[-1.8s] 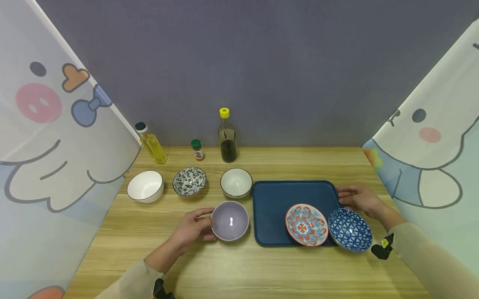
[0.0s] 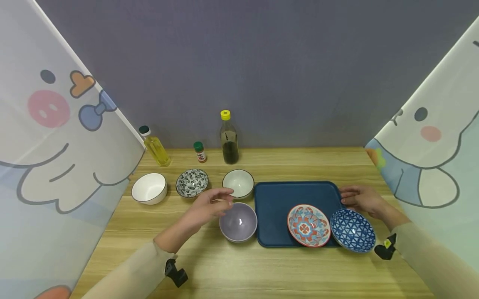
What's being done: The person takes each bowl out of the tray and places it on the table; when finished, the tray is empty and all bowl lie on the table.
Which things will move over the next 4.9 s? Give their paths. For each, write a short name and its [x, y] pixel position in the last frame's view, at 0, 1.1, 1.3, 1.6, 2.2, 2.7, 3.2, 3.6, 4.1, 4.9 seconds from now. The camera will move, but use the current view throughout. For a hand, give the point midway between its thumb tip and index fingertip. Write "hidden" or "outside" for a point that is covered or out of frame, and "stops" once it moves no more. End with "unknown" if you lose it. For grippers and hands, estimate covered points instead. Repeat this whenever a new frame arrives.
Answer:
red and blue floral bowl: [309, 226] [309, 226] [309, 226] [309, 226] [310, 226] [310, 228] [310, 220] [296, 209] [251, 196] [196, 212]
left hand: [231, 201] [295, 222] [297, 222] [298, 223] [299, 222] [301, 219] [297, 212] [281, 201] [232, 192] [177, 214]

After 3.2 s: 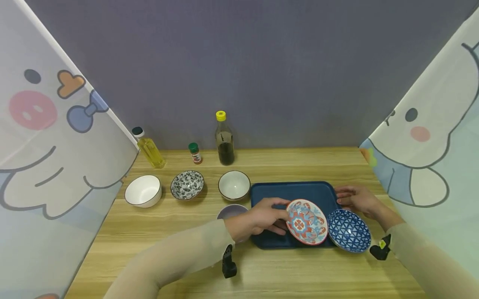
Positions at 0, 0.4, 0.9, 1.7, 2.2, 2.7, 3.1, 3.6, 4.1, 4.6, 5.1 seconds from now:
red and blue floral bowl: [307, 222] [293, 211] [249, 199] [193, 217] [187, 225] [188, 223] stops
left hand: [294, 213] [278, 203] [229, 194] [172, 217] [167, 226] [169, 225] [167, 224] [160, 216] [171, 185] [240, 176] [295, 184]

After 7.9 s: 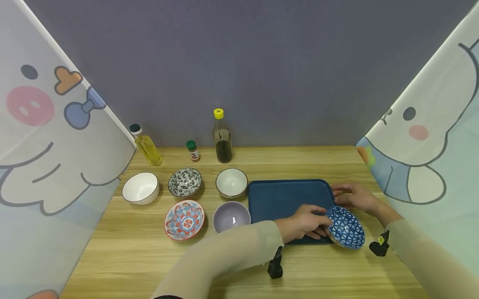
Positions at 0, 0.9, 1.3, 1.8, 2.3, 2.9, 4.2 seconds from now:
blue geometric patterned bowl: [345, 228] [337, 214] [309, 202] [253, 189] [194, 189] [141, 206] [136, 229]
left hand: [335, 221] [322, 206] [293, 194] [234, 185] [174, 190] [119, 210] [112, 236]

